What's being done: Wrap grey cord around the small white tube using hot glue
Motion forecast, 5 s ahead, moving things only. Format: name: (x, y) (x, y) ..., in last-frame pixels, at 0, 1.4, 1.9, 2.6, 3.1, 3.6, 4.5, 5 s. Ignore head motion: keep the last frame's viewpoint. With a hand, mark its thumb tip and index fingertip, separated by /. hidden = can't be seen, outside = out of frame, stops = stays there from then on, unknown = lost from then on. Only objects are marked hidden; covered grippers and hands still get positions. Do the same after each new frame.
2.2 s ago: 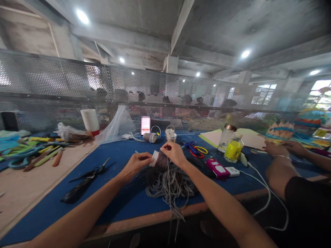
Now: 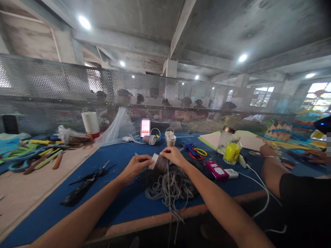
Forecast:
small white tube wrapped in grey cord: (159, 163) (155, 157) (151, 151) (152, 150) stops
blue hot glue gun: (190, 149) (190, 149) (190, 149) (189, 147) (189, 144) (184, 136) (168, 152) (168, 152)
left hand: (154, 161)/(155, 165) (150, 156)/(152, 159) (146, 152)/(148, 153) (146, 152)/(148, 152) (145, 152)/(147, 152) (147, 153)/(149, 152) stops
right hand: (160, 154)/(161, 155) (160, 152)/(158, 150) (162, 150)/(162, 153) (190, 152)/(193, 147) (192, 146)/(193, 145) (180, 140)/(180, 141) (164, 158)/(168, 159) (164, 157)/(169, 158)

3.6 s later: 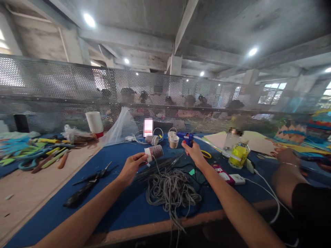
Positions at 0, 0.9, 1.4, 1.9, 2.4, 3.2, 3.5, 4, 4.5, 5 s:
blue hot glue gun: (188, 138) (170, 155) stops
right hand: (183, 142)/(183, 143) (166, 162)/(170, 162) stops

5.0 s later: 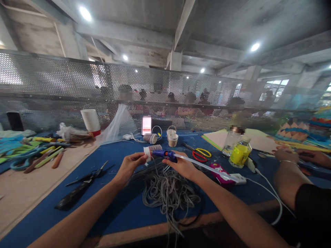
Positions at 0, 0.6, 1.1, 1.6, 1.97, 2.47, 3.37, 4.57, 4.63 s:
small white tube wrapped in grey cord: (153, 152) (154, 153) (153, 153) (150, 151) (148, 150) (150, 151) (150, 151) (156, 159) (156, 159)
blue hot glue gun: (168, 155) (169, 155) (171, 150) (190, 139) (197, 142) (194, 149) stops
left hand: (147, 157)/(150, 155) (149, 157)/(151, 156) (149, 157)/(151, 155) (143, 153)/(145, 152) (142, 153)/(143, 151) (145, 155)/(146, 153) (145, 155)/(148, 153) (151, 161)/(154, 162) (151, 161)/(154, 162)
right hand: (164, 161)/(168, 159) (165, 160)/(168, 158) (167, 156)/(168, 155) (189, 142)/(193, 139) (197, 148)/(201, 144) (198, 153)/(201, 148) (155, 156)/(155, 155) (158, 151)/(158, 152) (158, 151)/(158, 152)

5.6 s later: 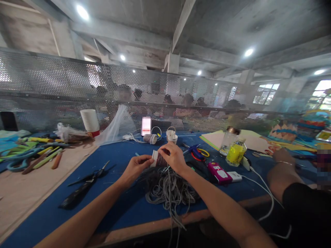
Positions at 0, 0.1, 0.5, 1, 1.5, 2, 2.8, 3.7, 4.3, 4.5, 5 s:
small white tube wrapped in grey cord: (159, 159) (159, 159) (159, 159) (159, 160) (159, 160) (159, 161) (159, 161) (159, 162) (160, 161) (159, 157) (156, 152)
left hand: (155, 160)/(157, 162) (155, 160)/(157, 162) (155, 161)/(158, 162) (155, 161)/(157, 162) (155, 161)/(158, 162) (155, 161)/(158, 161) (155, 162)/(158, 162) (156, 163)/(158, 163) (155, 161)/(157, 162) (153, 159)/(156, 159) (148, 153)/(151, 153)
right hand: (160, 150)/(160, 151) (160, 150)/(160, 151) (160, 150)/(160, 152) (160, 150)/(160, 152) (160, 151)/(161, 152) (160, 151)/(161, 153) (160, 152)/(161, 153) (159, 153)/(161, 154) (161, 146)/(160, 149) (165, 143)/(163, 145) (162, 147)/(161, 144)

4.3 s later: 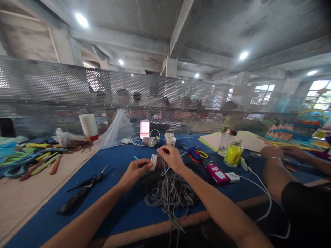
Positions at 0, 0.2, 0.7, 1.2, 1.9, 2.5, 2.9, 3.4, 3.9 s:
small white tube wrapped in grey cord: (158, 163) (158, 160) (154, 155) (152, 158) (152, 156) (152, 156) (152, 155) stops
blue hot glue gun: (192, 152) (192, 152) (192, 152) (192, 152) (192, 152) (191, 149) (191, 139) (170, 153) (167, 159)
left hand: (153, 164)/(156, 165) (151, 162)/(154, 161) (146, 156)/(150, 156) (145, 156)/(147, 157) (144, 157)/(146, 157) (145, 157)/(146, 158) (145, 157)/(147, 156) stops
right hand: (159, 149)/(159, 152) (163, 146)/(161, 148) (160, 149)/(159, 147) (157, 157)/(155, 149) (192, 155)/(198, 150) (195, 151)/(196, 147) (188, 141)/(190, 139) (166, 160)/(166, 160) (164, 165)/(166, 166)

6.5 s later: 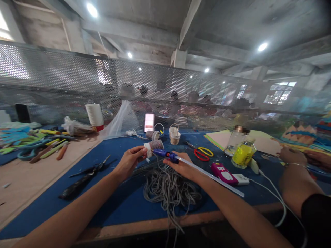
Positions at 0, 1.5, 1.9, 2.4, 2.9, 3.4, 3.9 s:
blue hot glue gun: (170, 156) (170, 157) (170, 155) (178, 141) (197, 137) (193, 146) (195, 148)
right hand: (166, 162)/(172, 163) (166, 162)/(172, 164) (166, 161)/(168, 161) (176, 146)/(176, 147) (197, 142)/(200, 137) (197, 150)/(198, 146) (160, 152)/(160, 151)

